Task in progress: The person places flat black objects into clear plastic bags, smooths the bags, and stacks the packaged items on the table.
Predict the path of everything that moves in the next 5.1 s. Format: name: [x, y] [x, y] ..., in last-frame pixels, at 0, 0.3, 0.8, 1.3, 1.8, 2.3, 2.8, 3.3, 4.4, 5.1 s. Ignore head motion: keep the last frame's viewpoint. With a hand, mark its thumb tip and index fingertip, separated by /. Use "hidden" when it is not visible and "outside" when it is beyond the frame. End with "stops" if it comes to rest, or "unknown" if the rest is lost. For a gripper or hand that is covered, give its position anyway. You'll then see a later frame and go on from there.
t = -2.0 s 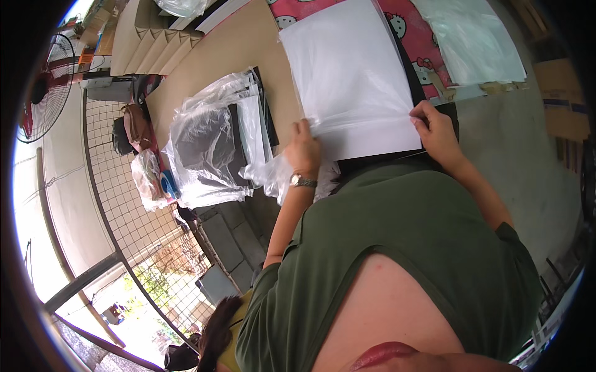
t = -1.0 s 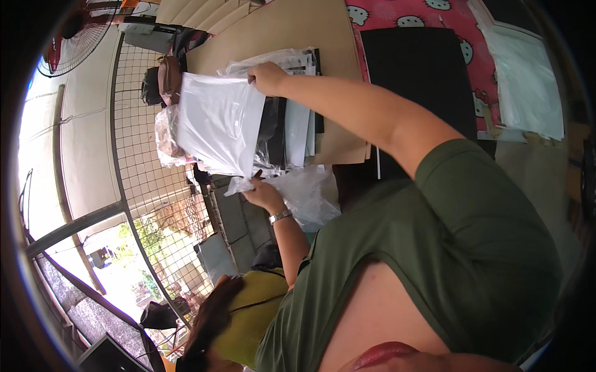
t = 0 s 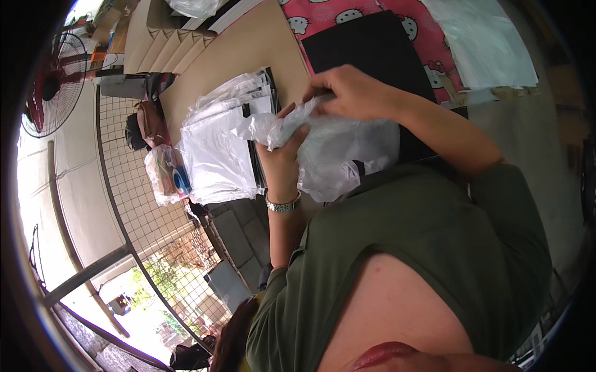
bunch of clear plastic bags: [337, 149] [335, 134] [332, 121] [337, 141] [347, 130] [343, 123] [363, 123] [362, 132] [340, 125] [360, 111]
left hand: [308, 127]/[294, 109] [307, 117]/[301, 116] [290, 124]/[292, 117] [241, 128]/[256, 99] [294, 120]/[297, 110] [296, 106]/[292, 99] [306, 106]/[298, 94] [317, 107]/[320, 101] [259, 133]/[276, 116] [312, 138]/[316, 127]
right hand: [316, 111]/[311, 93] [340, 28]/[331, 25] [352, 31]/[346, 6] [317, 93]/[310, 85] [342, 74]/[340, 65] [333, 61]/[335, 59] [347, 58]/[349, 54] [335, 61]/[340, 61] [390, 68]/[388, 77] [423, 20]/outside

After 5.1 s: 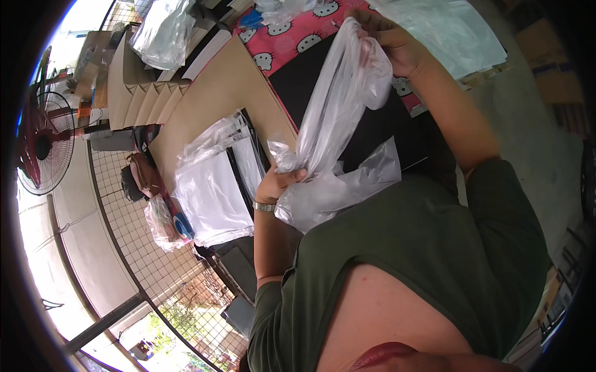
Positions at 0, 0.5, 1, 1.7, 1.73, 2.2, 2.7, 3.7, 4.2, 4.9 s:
bunch of clear plastic bags: [331, 139] [301, 118] [292, 122] [292, 127] [294, 131] [288, 140] [244, 107] [262, 164] [262, 218] [324, 209]
flat black sheet: [359, 121] [358, 111] [359, 107] [365, 121] [365, 121] [347, 118] [341, 95] [362, 216] [320, 125] [338, 118]
left hand: [294, 172]/[297, 159] [264, 74]/[266, 75] [241, 91]/[241, 87] [226, 120]/[222, 106] [229, 123]/[226, 111] [257, 91]/[257, 87] [194, 84]/[196, 68] [261, 228]/[265, 213] [205, 173]/[211, 157] [311, 190]/[321, 189]
right hand: [369, 36]/[344, 16] [343, 26]/[339, 16] [337, 7]/[335, 0] [356, 35]/[347, 12] [358, 46]/[349, 23] [328, 31]/[329, 27] outside [485, 147]/[445, 117] [424, 43]/[403, 33] [410, 153]/[413, 148]

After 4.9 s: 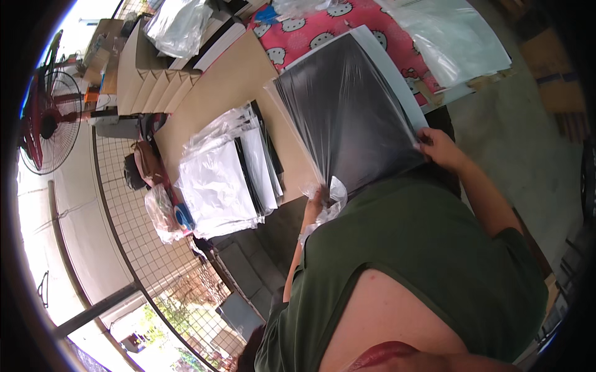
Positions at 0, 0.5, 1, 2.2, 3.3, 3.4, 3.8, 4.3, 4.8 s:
bunch of clear plastic bags: [328, 205] [300, 221] [283, 216] [305, 182] [343, 147] [297, 174] [300, 144] [292, 121] [302, 127]
flat black sheet: [346, 113] [234, 150] [209, 192] [213, 186] stops
flat white sheet: [391, 74] [391, 74] [391, 74] [391, 74] [391, 74] [391, 74] [391, 74] [366, 108] [362, 103]
left hand: [316, 185]/[326, 185] [265, 216]/[272, 217] [249, 203]/[256, 202] [279, 163]/[268, 139] [282, 190]/[275, 171] [240, 179]/[245, 164] [248, 154]/[257, 137] [264, 74]/[283, 73] [271, 62]/[270, 68]
right hand: [416, 151]/[418, 146] [312, 152]/[315, 148] [316, 142]/[315, 138] [289, 132]/[290, 127] [362, 54]/[339, 59] [360, 114]/[352, 113] [370, 87]/[368, 96] [368, 18]/[362, 19] [357, 11]/[360, 10]

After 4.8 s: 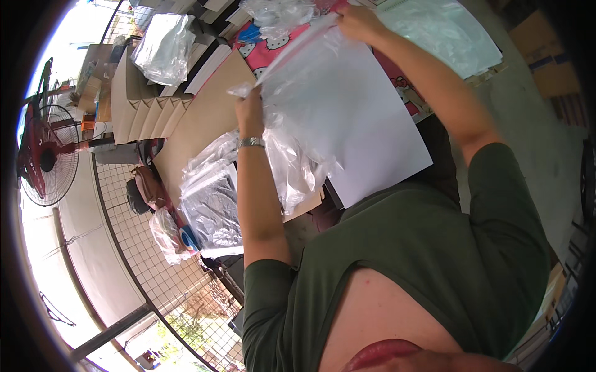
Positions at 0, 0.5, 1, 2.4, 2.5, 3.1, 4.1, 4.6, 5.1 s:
bunch of clear plastic bags: [293, 149] [247, 231] [263, 197] [299, 219] [297, 221] [297, 236] [315, 193] [325, 190] [321, 190]
flat white sheet: [352, 116] [307, 130] [293, 96] [331, 144] [316, 157] [213, 223] [214, 218] stops
left hand: [257, 86]/[257, 91] [197, 200]/[201, 181] [209, 158]/[214, 138] [333, 213]/[332, 208] [324, 224]/[321, 218] [244, 234]/[251, 232] [293, 186]/[285, 173] [279, 233]/[284, 205] [274, 224]/[276, 200]
right hand: [336, 23]/[340, 21] [391, 23]/[362, 17] [369, 15]/[354, 19] [402, 172]/[397, 141] [396, 178]/[384, 144] [279, 183]/[258, 171] [298, 141]/[303, 143] [350, 118]/[335, 133] [374, 95]/[363, 106]

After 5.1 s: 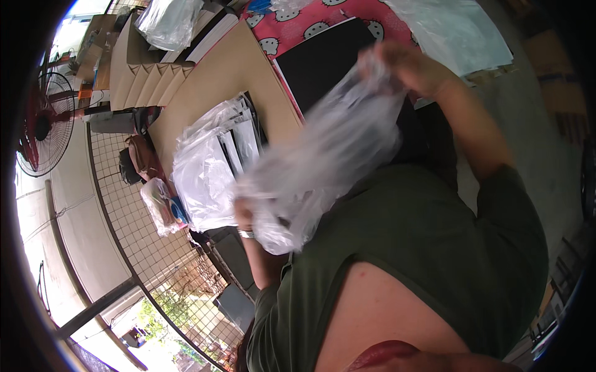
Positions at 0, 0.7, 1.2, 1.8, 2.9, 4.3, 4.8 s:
bunch of clear plastic bags: [321, 158] [334, 139] [321, 113] [256, 186] [340, 178] [280, 241] [272, 236]
flat black sheet: [331, 74] [331, 74] [364, 102] [351, 99] [339, 98] [209, 178] [204, 187]
left hand: [268, 192]/[272, 168] [270, 157]/[284, 138] [270, 63]/[269, 62] [190, 129]/[190, 122] [319, 182]/[326, 177] [243, 210]/[238, 205] [229, 204]/[228, 200]
right hand: [387, 64]/[374, 75] [379, 19]/[366, 21] [353, 24]/[357, 22] outside [420, 130]/[418, 122] [226, 150]/[217, 136] [247, 135]/[238, 124]

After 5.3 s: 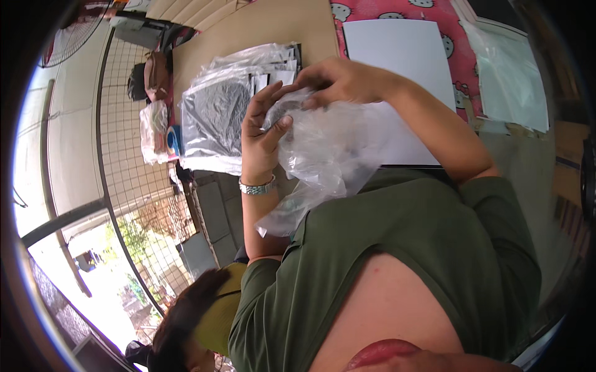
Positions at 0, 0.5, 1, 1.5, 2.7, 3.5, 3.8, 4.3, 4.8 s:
bunch of clear plastic bags: [321, 158] [379, 134] [387, 141] [385, 136] [382, 134] [397, 93] [367, 94] [354, 83] [360, 41]
flat white sheet: [400, 79] [400, 79] [400, 79] [400, 79] [400, 79] [400, 79] [400, 79] [404, 95] [416, 76]
left hand: [294, 115]/[281, 85] [345, 97]/[332, 65] [348, 125]/[346, 90] [347, 126]/[339, 111] [293, 102]/[305, 107] [326, 105]/[332, 96] [290, 81]/[305, 73] [330, 28]/[334, 27] outside
right hand: [307, 106]/[296, 95] [361, 79]/[359, 72] [377, 87]/[374, 80] [372, 83]/[370, 77] [438, 87]/[426, 84] [464, 21]/[444, 19] [449, 39]/[438, 44] [432, 20]/[428, 13] outside

